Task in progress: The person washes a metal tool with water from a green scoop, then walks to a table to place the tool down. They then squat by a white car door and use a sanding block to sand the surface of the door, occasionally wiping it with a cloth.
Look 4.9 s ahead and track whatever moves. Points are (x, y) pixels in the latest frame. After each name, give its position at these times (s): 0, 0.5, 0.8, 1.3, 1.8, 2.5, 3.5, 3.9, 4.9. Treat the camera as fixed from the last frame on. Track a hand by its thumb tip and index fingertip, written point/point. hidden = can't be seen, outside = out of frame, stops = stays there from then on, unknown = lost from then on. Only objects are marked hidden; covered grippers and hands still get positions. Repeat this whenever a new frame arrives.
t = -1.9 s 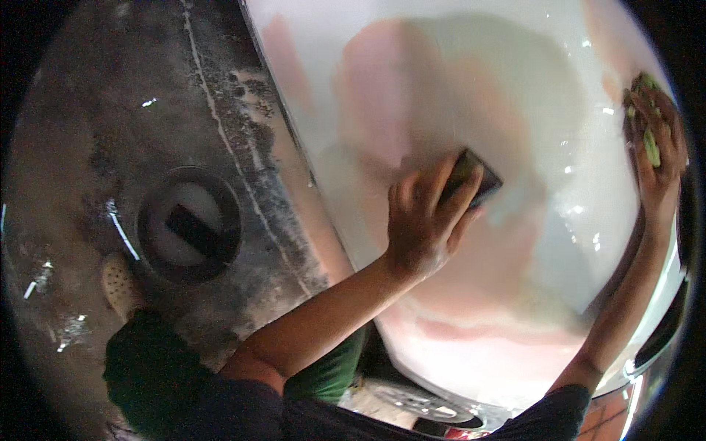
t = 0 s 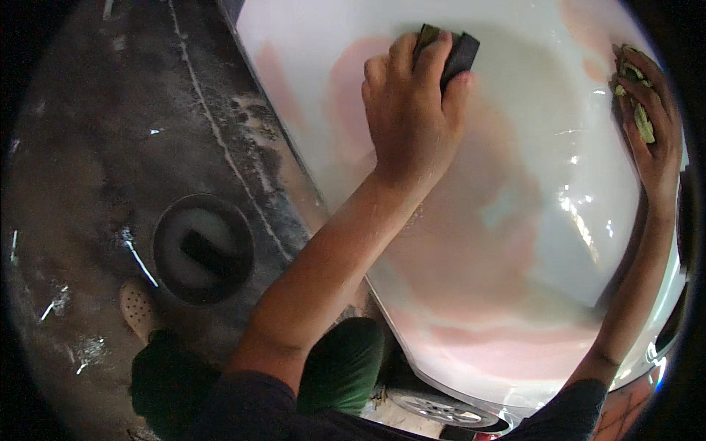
black sanding block: (446, 60) (435, 60) (371, 120) (222, 123) (243, 167) (231, 201) (242, 202) (215, 225) (227, 214)
green cloth: (637, 99) (501, 165) (384, 217) (274, 264) (206, 252) hidden (190, 258) (217, 265) (225, 261)
left hand: (467, 97)/(449, 50) (453, 77)/(426, 37) (375, 110)/(346, 91) (227, 118)/(205, 107) (252, 169)/(228, 147) (241, 206)/(216, 185) (254, 208)/(227, 184) (221, 206)/(202, 195) (238, 200)/(217, 182)

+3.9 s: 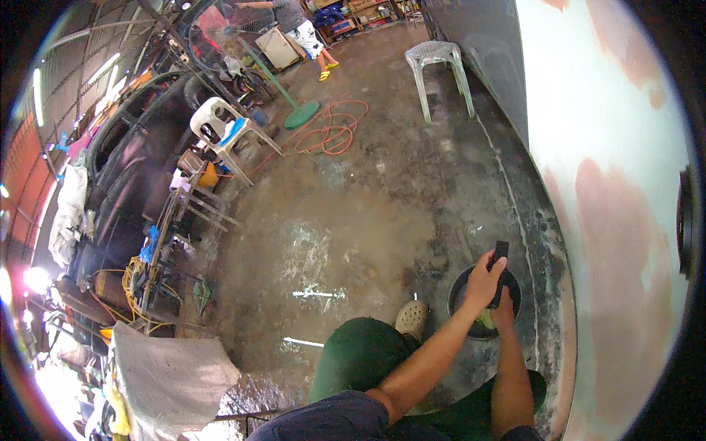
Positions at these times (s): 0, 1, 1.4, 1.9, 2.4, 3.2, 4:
black sanding block: (498, 271) (507, 269) (497, 260) (477, 268) (518, 286) (226, 104) (293, 34)
green cloth: (484, 320) (491, 314) (495, 312) (504, 312) (492, 215) (233, 128) (282, 50)
left hand: (504, 259)/(497, 253) (515, 260)/(508, 250) (499, 252)/(500, 254) (483, 252)/(490, 261) (511, 228)/(538, 255) (240, 137)/(250, 138) (283, 41)/(304, 61)
right hand: (488, 305)/(505, 287) (477, 323)/(481, 312) (499, 306)/(504, 298) (522, 311)/(525, 312) (597, 234)/(540, 252) (211, 119)/(247, 92) (276, 39)/(308, 35)

